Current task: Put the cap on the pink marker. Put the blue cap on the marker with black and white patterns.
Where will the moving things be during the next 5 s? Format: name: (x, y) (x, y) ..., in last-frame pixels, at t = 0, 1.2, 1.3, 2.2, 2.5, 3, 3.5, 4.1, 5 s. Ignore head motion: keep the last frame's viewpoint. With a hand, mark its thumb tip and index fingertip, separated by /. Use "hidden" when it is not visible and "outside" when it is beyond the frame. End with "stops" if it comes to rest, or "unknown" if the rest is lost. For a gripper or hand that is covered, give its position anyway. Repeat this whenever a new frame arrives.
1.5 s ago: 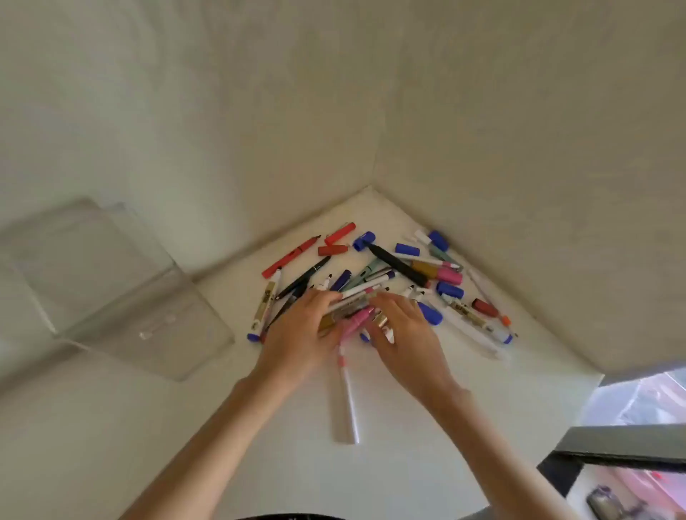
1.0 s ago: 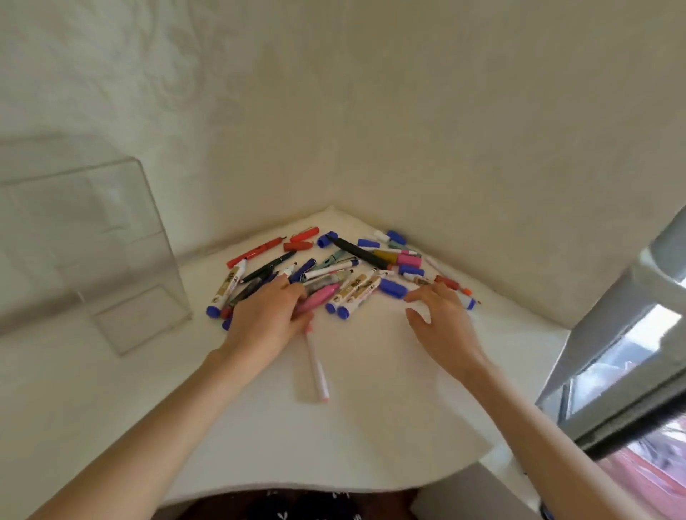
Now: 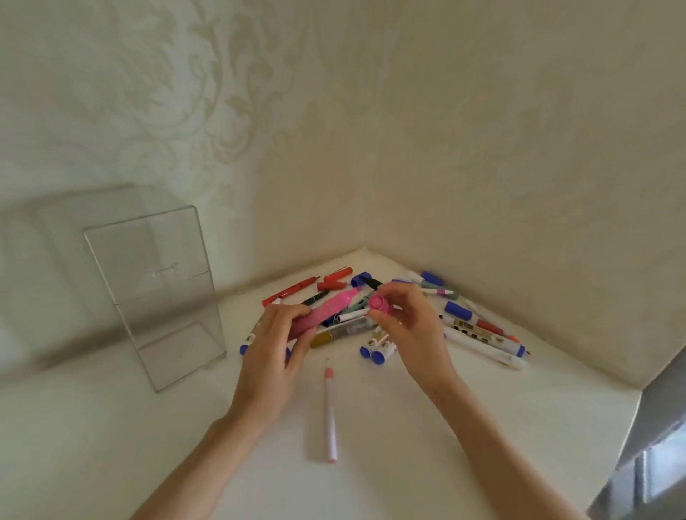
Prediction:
thick pink marker: (311, 319) (334, 338) (335, 342) (202, 393) (188, 410) stops
pink marker cap: (379, 303) (368, 309) (368, 310) (232, 364) stops
black-and-white patterned marker: (386, 350) (386, 350) (386, 350) (388, 344) (410, 339) (374, 312) (374, 353) (391, 357) (364, 324)
blue marker cap: (433, 333) (433, 333) (433, 333) (433, 333) (433, 333) (433, 333) (433, 333) (428, 316) (417, 303)
left hand: (315, 327)/(313, 311) (336, 341)/(343, 337) (337, 345)/(346, 344) (228, 397)/(226, 374) (346, 333)/(349, 332) (370, 318)/(377, 315) (379, 327)/(370, 313) (397, 358)/(386, 344) (377, 324)/(377, 311)
right hand: (368, 312)/(372, 296) (372, 305)/(369, 301) (371, 302)/(369, 300) (376, 330)/(386, 315) (398, 344)/(416, 314) (379, 316)/(396, 292) (386, 324)/(385, 314) (429, 312)/(433, 305) (421, 300)/(422, 284)

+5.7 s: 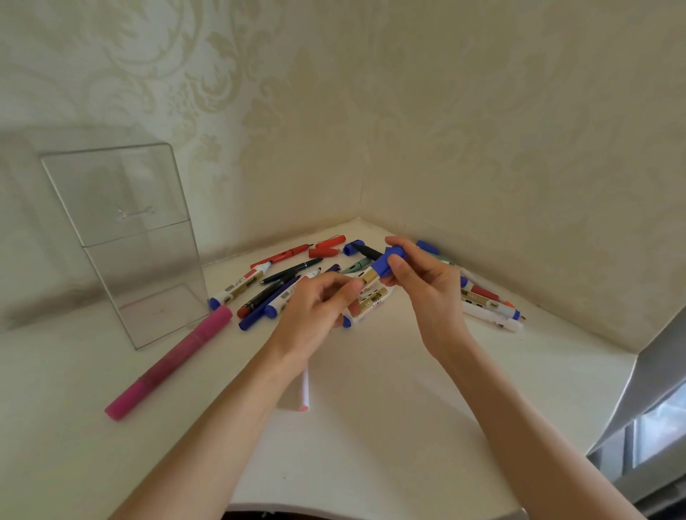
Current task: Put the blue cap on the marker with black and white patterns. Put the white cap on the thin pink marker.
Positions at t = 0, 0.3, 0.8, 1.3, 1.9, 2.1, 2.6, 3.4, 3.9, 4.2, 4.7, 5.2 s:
black-and-white patterned marker: (363, 281) (334, 276) (244, 352) (200, 372) stops
blue marker cap: (388, 262) (366, 253) (282, 335) (280, 327) stops
black-and-white patterned marker: (369, 303) (369, 303) (360, 305) (380, 300) (321, 257) (325, 266) (327, 264) (328, 278) (288, 312) (280, 350) (268, 356) (255, 362)
blue marker cap: (463, 281) (463, 281) (463, 281) (447, 273) (386, 248) (388, 252) (384, 258) (377, 264) (314, 296) (304, 324) hidden hidden
thin marker with salmon-pink band: (304, 384) (304, 384) (304, 384) (304, 384) (304, 384) (304, 384) (304, 384) (304, 384) (304, 384) (304, 384) (349, 327) (350, 289)
small white cap: hidden hidden hidden hidden (374, 302) (374, 302) (374, 302) (374, 302) (374, 302) (374, 302) (389, 295) (395, 254)
left hand: (359, 282)/(365, 289) (340, 276)/(337, 275) (261, 346)/(252, 325) (383, 296)/(373, 281) (323, 266)/(326, 252) (327, 274)/(332, 255) (330, 271)/(335, 253) (335, 280)/(341, 268) (300, 306)/(287, 318) (293, 341)/(279, 323) (352, 311)/(335, 316) (369, 285)/(365, 288)
right hand: (391, 259)/(384, 240) (429, 245)/(418, 234) (373, 290)/(381, 275) (459, 265)/(448, 254) (388, 250)/(384, 242) (386, 257)/(385, 242) (386, 264)/(377, 241) (368, 271)/(367, 258) (406, 241)/(395, 235) (380, 291)/(374, 286) (382, 293)/(382, 292) (409, 252)/(397, 250)

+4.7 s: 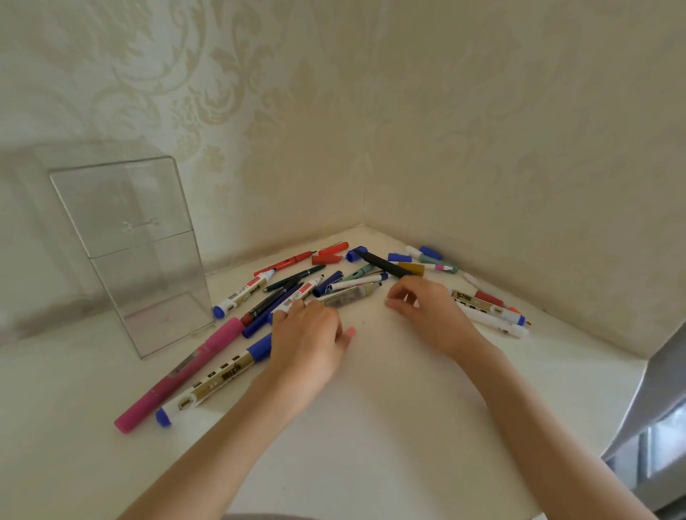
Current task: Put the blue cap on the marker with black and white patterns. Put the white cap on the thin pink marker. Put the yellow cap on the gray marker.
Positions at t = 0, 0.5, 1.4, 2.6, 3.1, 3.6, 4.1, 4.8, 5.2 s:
thin marker with salmon-pink band: (349, 335) (349, 297) (344, 299) (365, 337) (342, 385) stops
small white cap: (390, 301) (395, 261) (389, 271) (394, 290) (367, 338) stops
gray marker with yellow end: (346, 296) (346, 296) (346, 296) (346, 296) (344, 285) (334, 261) (337, 274) (370, 280) (364, 279)
yellow marker cap: (411, 269) (411, 269) (411, 269) (411, 269) (411, 269) (408, 245) (392, 263) (392, 254) (388, 260)
left hand: (354, 318)/(337, 323) (370, 292)/(366, 295) (363, 291)/(360, 292) (340, 292)/(338, 282) (335, 284)/(332, 278) (331, 276)/(326, 261) (335, 282)/(336, 269) (373, 283)/(376, 299) (363, 280)/(361, 296)
right hand: (385, 299)/(384, 298) (410, 258)/(398, 256) (392, 278)/(389, 267) (387, 292)/(394, 285) (424, 257)/(413, 249) (407, 250)/(408, 238) (393, 272)/(382, 255) (392, 245)/(388, 244) (387, 246)/(384, 253)

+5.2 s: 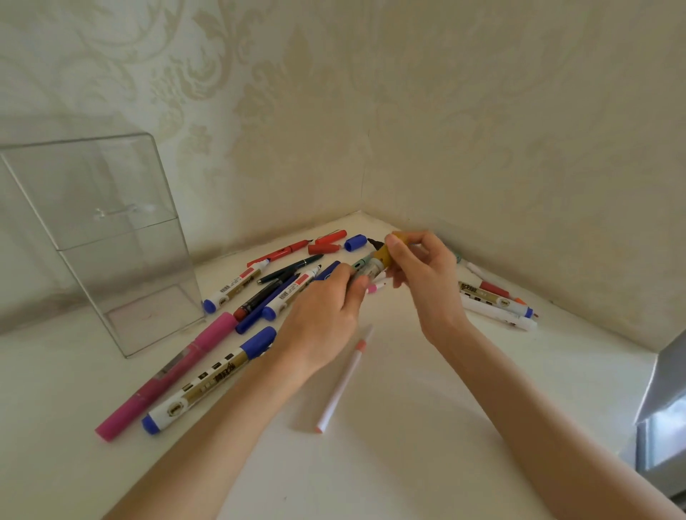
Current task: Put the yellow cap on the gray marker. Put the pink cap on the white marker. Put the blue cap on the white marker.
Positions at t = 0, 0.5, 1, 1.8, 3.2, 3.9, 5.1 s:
gray marker with yellow end: (367, 270) (328, 342) (317, 355) stops
yellow marker cap: (391, 250) (345, 318) stops
thin white marker with magenta band: (374, 286) (374, 286) (358, 290) (362, 250) (420, 288) (396, 345) (396, 345)
small white cap: (421, 286) (421, 286) (410, 278) (423, 236) (445, 249) (412, 306) (412, 306)
thin white marker with blue band: (369, 278) (369, 278) (369, 278) (369, 278) (369, 278) (368, 253) (334, 248)
small white cap: hidden hidden hidden hidden hidden (479, 240) (397, 222)
left hand: (365, 271)/(363, 288) (336, 336)/(318, 325) (348, 289)/(341, 278) (352, 261)/(357, 249) (375, 266)/(373, 267) (364, 259)/(359, 258) (335, 258)/(333, 256)
right hand: (390, 235)/(387, 242) (465, 244)/(453, 250) (410, 273)/(408, 271) (418, 238)/(420, 228) (435, 243)/(446, 241) (474, 241)/(460, 235) (394, 229)/(391, 214)

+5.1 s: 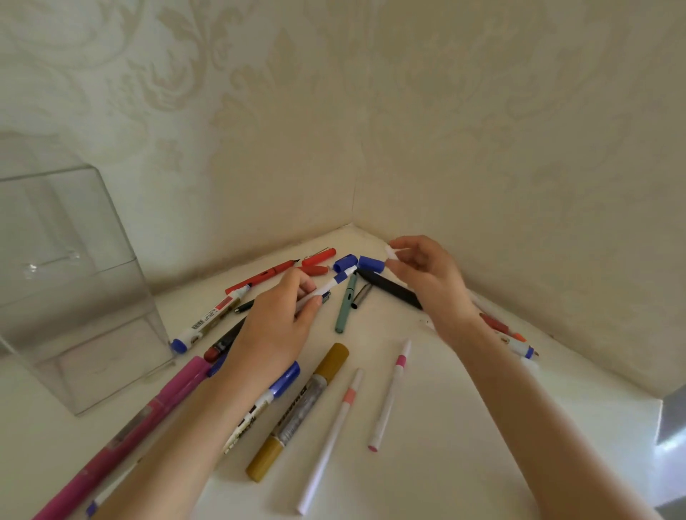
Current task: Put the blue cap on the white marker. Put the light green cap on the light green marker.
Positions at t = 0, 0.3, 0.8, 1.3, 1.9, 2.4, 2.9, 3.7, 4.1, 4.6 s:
thin white marker with blue band: (322, 289) (326, 291) (337, 296) (362, 320) (350, 427) stops
small white cap: (392, 253) (385, 263) (385, 267) (406, 271) (372, 365) stops
light green pen: (346, 305) (346, 305) (346, 305) (351, 295) (355, 286) (336, 290) (316, 295) (333, 314) (350, 309) (372, 422)
light green pen cap: (440, 281) (440, 281) (440, 281) (440, 281) (440, 281) (427, 273) (402, 267) (379, 289) (382, 283) (392, 356)
left hand: (323, 294)/(321, 291) (328, 293)/(325, 288) (338, 298)/(337, 295) (367, 288)/(366, 302) (355, 292)/(341, 286) (328, 291)/(327, 288) (317, 300)/(321, 292) (335, 314)/(334, 313) (348, 313)/(344, 318) (339, 301)/(341, 301)
right hand: (388, 259)/(386, 243) (394, 254)/(388, 256) (369, 263)/(379, 259) (396, 262)/(407, 266) (367, 340)/(373, 341) (445, 272)/(443, 269) (406, 270)/(395, 261) (369, 290)/(385, 268) (380, 277)/(387, 265) (377, 339)/(386, 333)

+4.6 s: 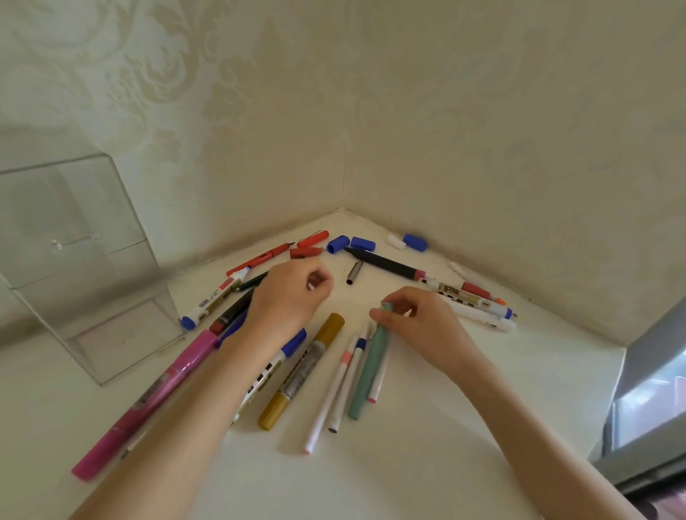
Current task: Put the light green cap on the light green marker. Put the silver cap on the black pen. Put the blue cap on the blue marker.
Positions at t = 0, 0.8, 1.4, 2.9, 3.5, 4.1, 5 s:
light green pen cap: (383, 319) (377, 334) stops
slim black pen: (254, 282) (254, 282) (288, 259) (320, 300) (336, 307) (317, 388) (339, 399)
silver pen cap: (354, 272) (376, 288) (388, 280) (367, 269) (368, 272) (345, 338) (354, 345)
dark blue pen cap: hidden (301, 280) (301, 280) (301, 280) (301, 280) (301, 280) (336, 291)
left hand: (333, 274)/(335, 275) (379, 292)/(377, 288) (289, 259)/(283, 260) (331, 303)/(333, 292) (352, 305)/(350, 303) (277, 294)/(268, 287) (280, 306)/(272, 300)
right hand: (370, 307)/(378, 302) (379, 273)/(374, 277) (399, 260)/(395, 257) (382, 268)/(384, 257) (378, 265)/(377, 255) (349, 317)/(347, 313) (338, 287)/(335, 280)

